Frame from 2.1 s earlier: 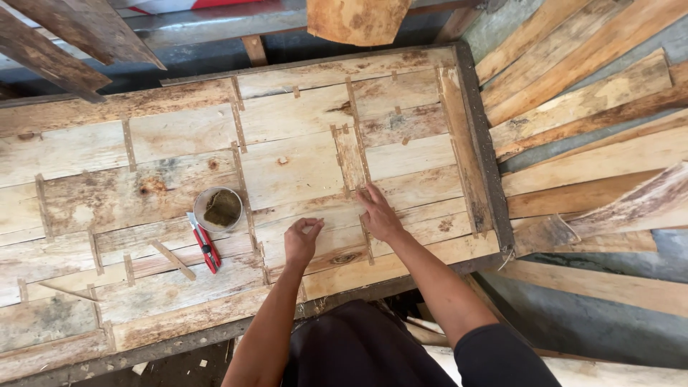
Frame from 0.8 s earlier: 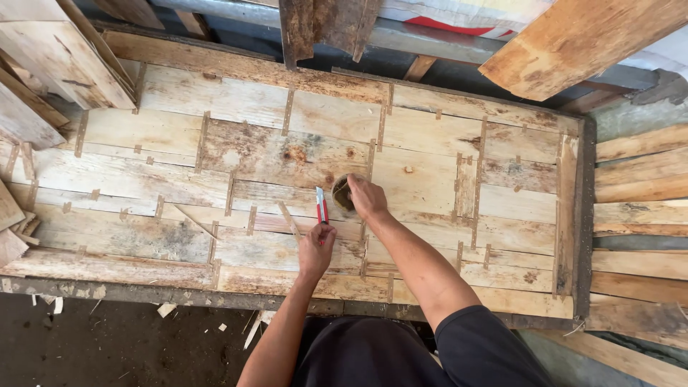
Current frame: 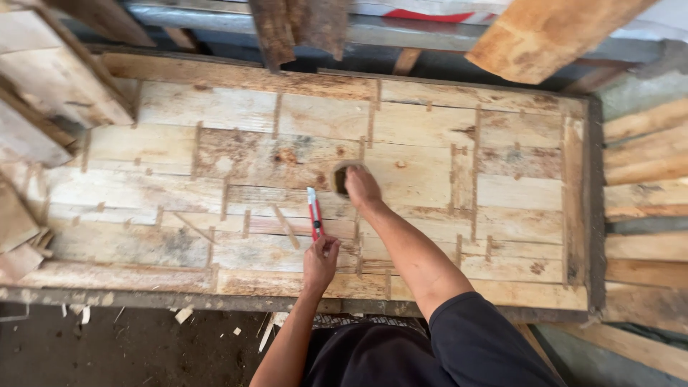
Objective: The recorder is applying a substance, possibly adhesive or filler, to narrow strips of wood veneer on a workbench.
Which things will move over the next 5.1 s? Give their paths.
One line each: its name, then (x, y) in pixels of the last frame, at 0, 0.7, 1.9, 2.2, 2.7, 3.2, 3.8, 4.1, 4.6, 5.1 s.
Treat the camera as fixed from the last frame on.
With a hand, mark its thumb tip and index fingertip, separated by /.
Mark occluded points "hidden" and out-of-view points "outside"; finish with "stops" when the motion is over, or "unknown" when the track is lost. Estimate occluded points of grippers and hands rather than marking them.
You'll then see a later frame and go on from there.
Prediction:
short brown tape piece: hidden (540, 212) (527, 200) (523, 202) (526, 203) (528, 203) (527, 204) (530, 203) hidden hidden
left hand: (339, 242)/(336, 243) (498, 240)/(499, 226) (505, 226)/(513, 204) (503, 226)/(514, 204) (506, 225)/(514, 204) (510, 230)/(518, 204) (507, 231)/(515, 206) (495, 216)/(510, 204) (454, 239)/(456, 221) (443, 244)/(440, 218)
right hand: (352, 179)/(352, 176) (543, 211)/(547, 211) (530, 201)/(534, 201) (533, 190)/(535, 190) (525, 205)/(541, 189) (528, 200)/(542, 191) (527, 202)/(539, 191) (533, 199)/(540, 192) (507, 217)/(537, 200) (506, 216)/(534, 198)

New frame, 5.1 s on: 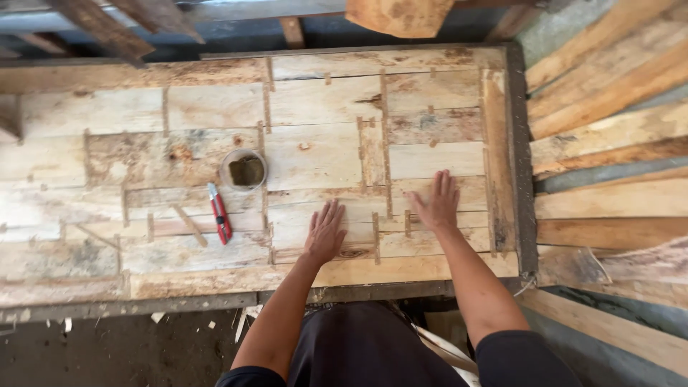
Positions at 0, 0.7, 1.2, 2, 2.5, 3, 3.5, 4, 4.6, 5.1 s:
long brown tape strip: (190, 225) (190, 225) (179, 217) (181, 218) (186, 191) (196, 162) (200, 161) (193, 181) (266, 190) (295, 185)
clear plastic cup with sponge: (244, 170) (244, 170) (244, 170) (244, 170) (244, 170) (208, 164) (196, 161) (185, 161) (178, 157) (178, 157)
left hand: (344, 229)/(339, 202) (210, 219)/(200, 215) (185, 229)/(164, 228) (168, 221)/(162, 221) (164, 197)/(166, 196) (169, 170)/(166, 169) (173, 173)/(169, 167) (155, 194)/(160, 180) (235, 205)/(243, 193) (271, 202)/(277, 193)
right hand: (411, 193)/(442, 170) (263, 205)/(271, 179) (197, 207)/(204, 201) (156, 213)/(163, 207) (173, 175)/(176, 167) (177, 161)/(202, 147) (168, 169)/(199, 151) (178, 156)/(206, 153) (274, 172)/(272, 177) (297, 165)/(298, 167)

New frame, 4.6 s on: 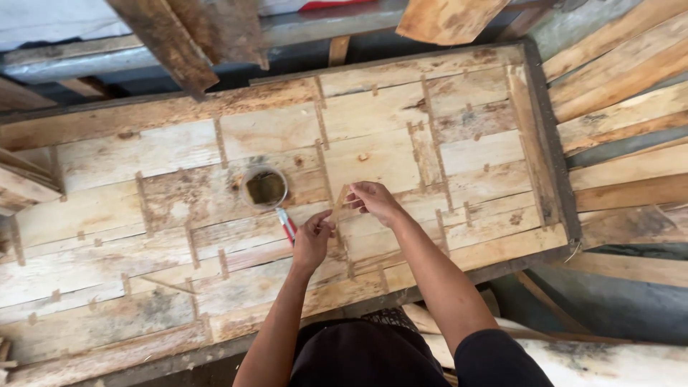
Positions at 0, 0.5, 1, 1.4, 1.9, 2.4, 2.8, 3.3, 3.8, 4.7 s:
long brown tape strip: (339, 204) (366, 193) (372, 161) (370, 152) (370, 151) (370, 151) (372, 155) (386, 162) (314, 182) (262, 191)
left hand: (327, 222)/(328, 210) (356, 213)/(356, 204) (374, 180)/(374, 183) (373, 172)/(374, 176) (374, 168)/(376, 174) (373, 167)/(376, 172) (380, 166)/(377, 170) (384, 176)/(379, 178) (313, 188)/(313, 181) (249, 200)/(248, 197)
right hand: (354, 184)/(349, 190) (369, 175)/(368, 177) (367, 146)/(370, 145) (365, 136)/(369, 135) (364, 135)/(370, 133) (363, 143)/(370, 127) (362, 144)/(371, 128) (361, 136)/(372, 130) (359, 129)/(369, 124) (261, 189)/(277, 174)

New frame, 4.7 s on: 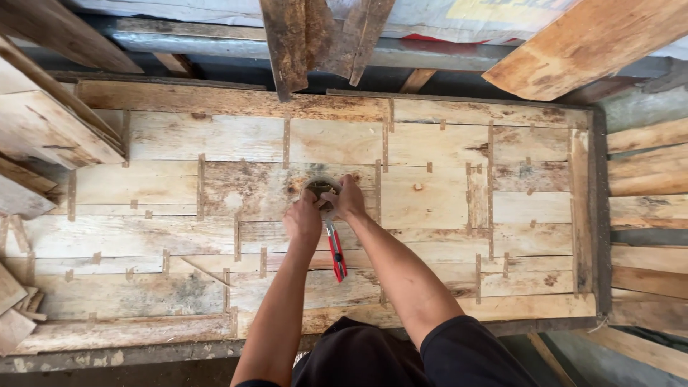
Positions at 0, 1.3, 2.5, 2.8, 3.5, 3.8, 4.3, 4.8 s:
long brown tape strip: (326, 200) (430, 235) (401, 227) (427, 236) (433, 237) (433, 238) (433, 240) (445, 259)
left hand: (311, 206)/(310, 203) (432, 249)/(430, 253) (406, 238)/(407, 242) (427, 250)/(430, 252) (434, 245)/(434, 251) (433, 245)/(433, 251) (438, 243)/(436, 252) (447, 267)/(442, 270)
right hand: (322, 197)/(341, 185) (441, 225)/(439, 221) (461, 210)/(457, 212) (446, 215)/(449, 217) (431, 223)/(444, 221) (432, 223)/(444, 221) (427, 232)/(443, 222) (429, 226)/(442, 224)

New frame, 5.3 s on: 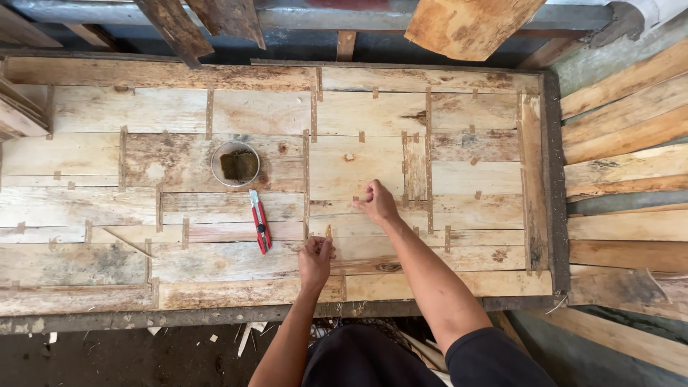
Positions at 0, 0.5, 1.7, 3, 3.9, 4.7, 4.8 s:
long brown tape strip: (328, 233) (291, 225) (243, 162) (366, 250) (364, 248) (383, 268) (381, 274)
left hand: (330, 238)/(330, 244) (292, 230)/(292, 234) (233, 171)/(228, 164) (365, 257)/(363, 264) (365, 255)/(364, 267) (391, 277)/(384, 280) (384, 282)/(378, 284)
right hand: (352, 203)/(367, 193) (293, 218)/(295, 218) (237, 163)/(259, 158) (366, 238)/(376, 238) (360, 247)/(379, 236) (363, 247)/(380, 237) (363, 241)/(381, 238)

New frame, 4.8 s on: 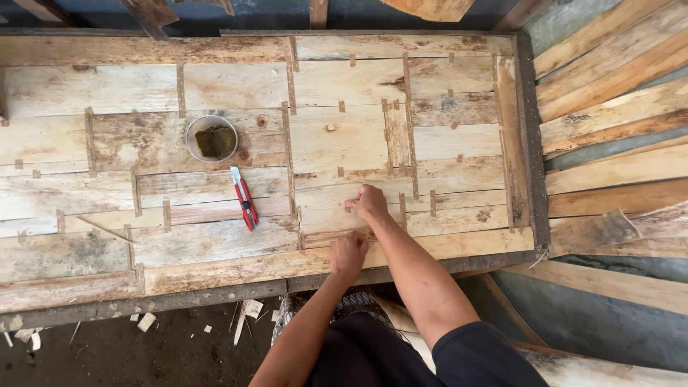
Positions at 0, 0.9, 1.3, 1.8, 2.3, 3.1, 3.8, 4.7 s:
long brown tape strip: (362, 233) (299, 227) (305, 225) (302, 201) (296, 205) (284, 201) (289, 225) (230, 247)
left hand: (366, 240)/(360, 243) (310, 235)/(307, 237) (308, 230)/(306, 232) (304, 206)/(304, 209) (293, 204)/(294, 207) (285, 208)/(285, 209) (288, 232)/(288, 233) (237, 253)/(237, 254)
right hand: (343, 205)/(360, 201) (343, 204)/(361, 197) (332, 177)/(345, 163) (304, 188)/(318, 152) (325, 169)/(343, 140) (324, 186)/(341, 157) (338, 188)/(348, 163) (319, 198)/(321, 180)

